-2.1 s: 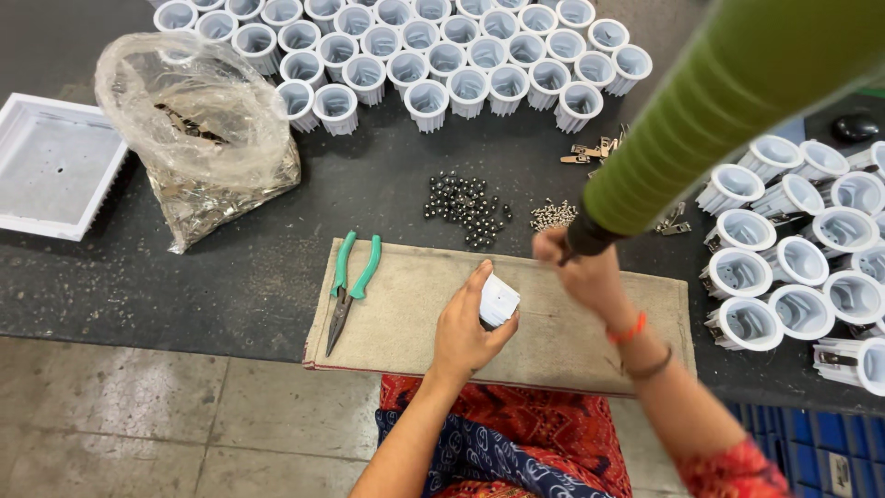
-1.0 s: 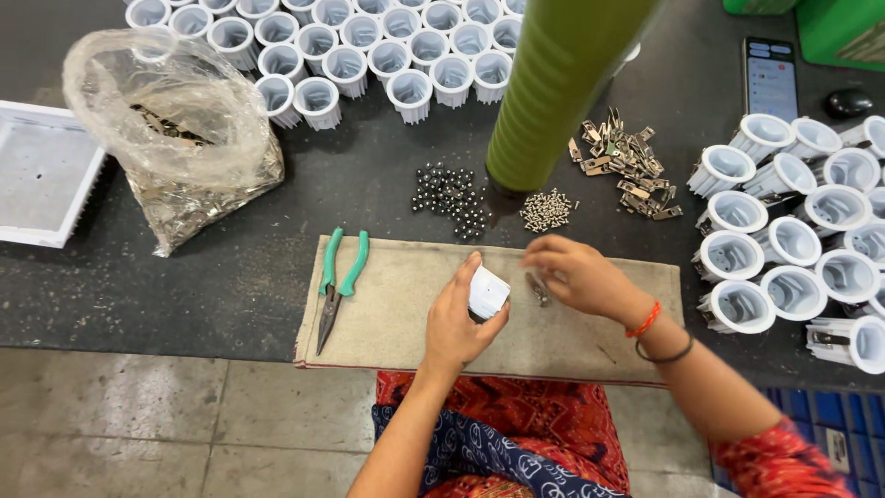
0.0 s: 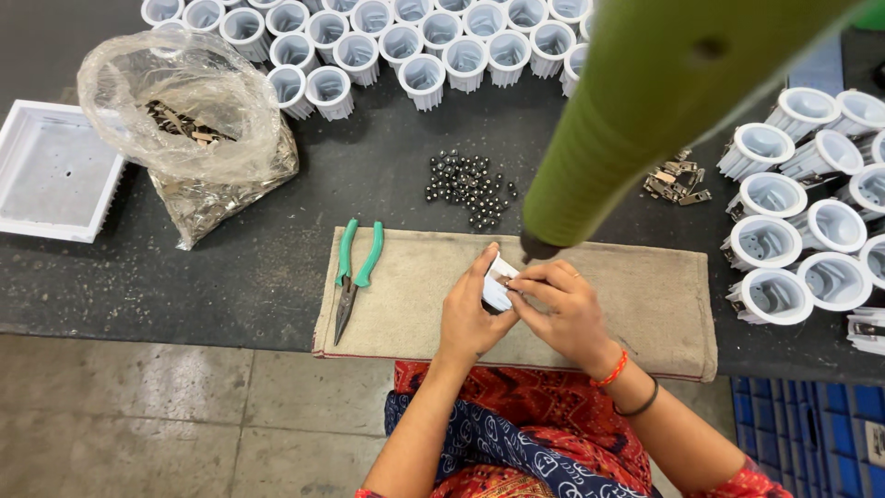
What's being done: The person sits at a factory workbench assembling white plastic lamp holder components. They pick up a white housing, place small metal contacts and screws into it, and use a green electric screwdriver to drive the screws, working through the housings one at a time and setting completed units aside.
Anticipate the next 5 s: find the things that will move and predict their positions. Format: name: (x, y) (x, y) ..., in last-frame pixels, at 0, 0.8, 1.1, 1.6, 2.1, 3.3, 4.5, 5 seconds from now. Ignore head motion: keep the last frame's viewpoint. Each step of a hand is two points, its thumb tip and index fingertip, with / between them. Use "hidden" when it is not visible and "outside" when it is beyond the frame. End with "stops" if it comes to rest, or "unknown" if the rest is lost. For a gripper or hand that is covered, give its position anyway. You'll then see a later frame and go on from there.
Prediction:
right hand: (513, 296)/(514, 284) (544, 253)/(542, 246) (593, 173)/(589, 167) (562, 165)/(569, 121) (557, 168)/(574, 113) (514, 286)/(511, 275) (526, 294)/(515, 286) (519, 295)/(514, 287)

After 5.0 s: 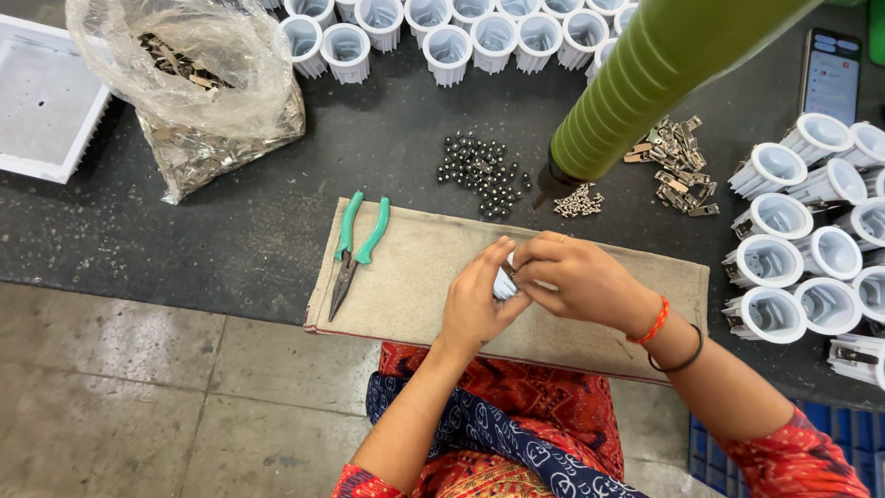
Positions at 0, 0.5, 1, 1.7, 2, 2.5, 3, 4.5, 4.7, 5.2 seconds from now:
right hand: (525, 290)/(521, 282) (525, 287)/(519, 279) (524, 288)/(518, 279) (524, 286)/(526, 275) (524, 288)/(521, 277) (529, 288)/(521, 277) (536, 291)/(529, 280) (520, 282)/(525, 270) stops

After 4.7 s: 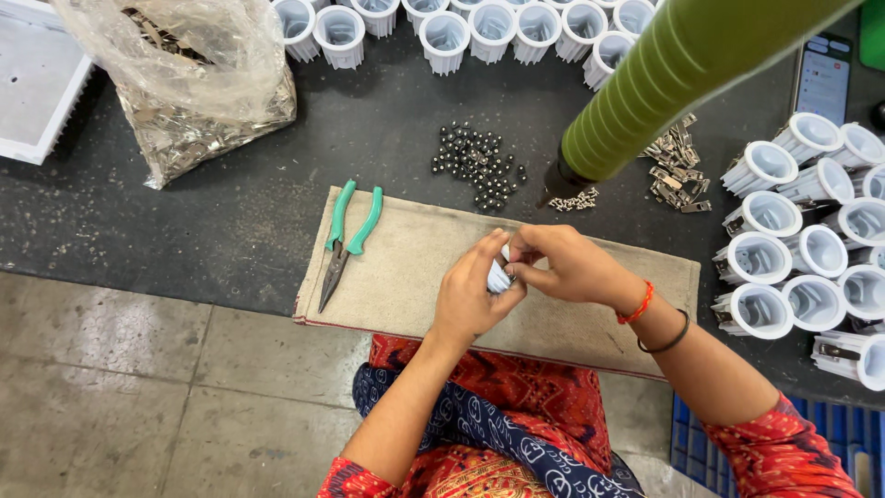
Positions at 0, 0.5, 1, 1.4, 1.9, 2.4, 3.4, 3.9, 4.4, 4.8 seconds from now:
right hand: (512, 273)/(522, 259) (514, 270)/(521, 259) (512, 270)/(519, 262) (517, 267)/(522, 262) (535, 263)/(536, 250) (515, 273)/(521, 256) (526, 304)/(514, 289) (520, 297)/(506, 284) (515, 292)/(511, 282) (516, 291)/(512, 282)

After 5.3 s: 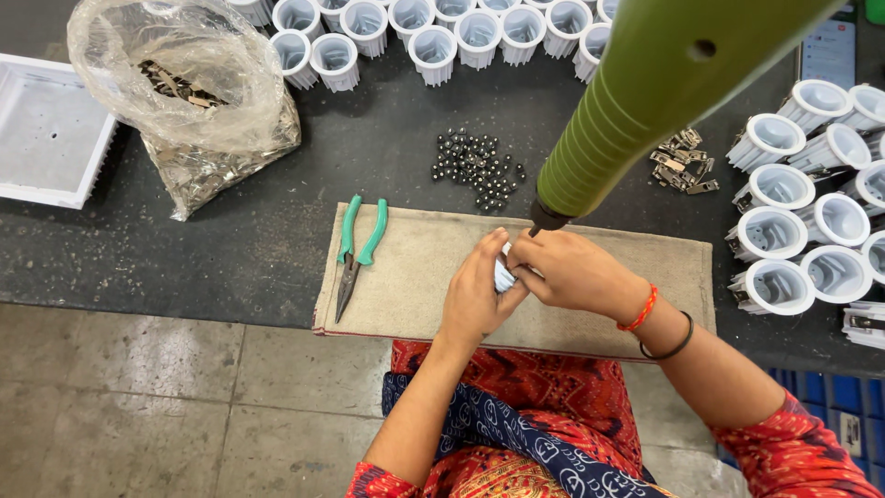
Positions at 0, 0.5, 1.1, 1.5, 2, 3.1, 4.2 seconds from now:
small metal contact clip: (509, 266) (514, 266) (514, 266) (514, 263) (515, 263) hidden (572, 221)
right hand: (520, 273)/(519, 264) (519, 264)/(519, 253) (521, 262)/(519, 254) (520, 260)/(519, 252) (527, 260)/(525, 253) (509, 273)/(509, 261) (565, 224)/(561, 206)

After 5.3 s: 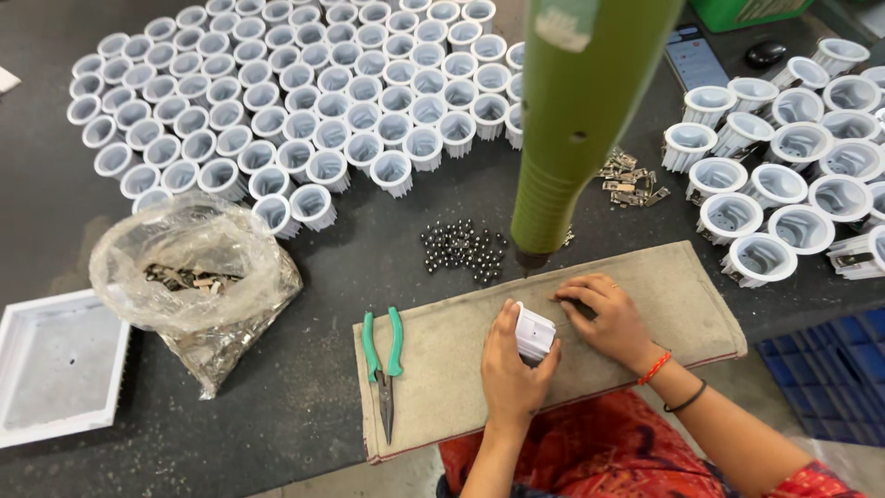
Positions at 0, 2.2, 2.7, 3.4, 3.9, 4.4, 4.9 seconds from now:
white plastic lamp holder housing: (534, 335) (571, 295) (566, 293) stops
small metal contact clip: (564, 297) (601, 263) (593, 265) (571, 286) stops
left hand: (555, 343)/(513, 302) (591, 301)/(550, 268) (587, 302)/(543, 268) (582, 302)/(544, 266) (583, 301)/(551, 262) (577, 295)/(551, 266) (579, 293)/(553, 264)
right hand: (565, 304)/(562, 293) (852, 367)/(836, 351) (598, 276)/(596, 258) (578, 300)/(572, 281) (575, 295)/(573, 282) (609, 213)/(599, 206) (604, 209)/(595, 198)

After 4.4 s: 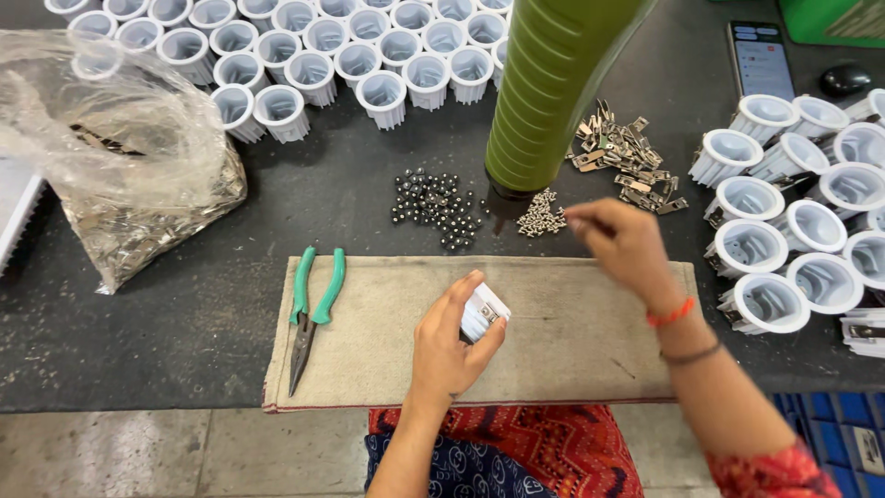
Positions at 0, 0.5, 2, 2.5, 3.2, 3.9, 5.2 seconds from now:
right hand: (576, 230)/(567, 218) (576, 224)/(569, 207) (508, 313)/(499, 303) (504, 301)/(506, 292) (506, 295)/(510, 287) (528, 316)/(507, 303) (511, 314)/(502, 304)

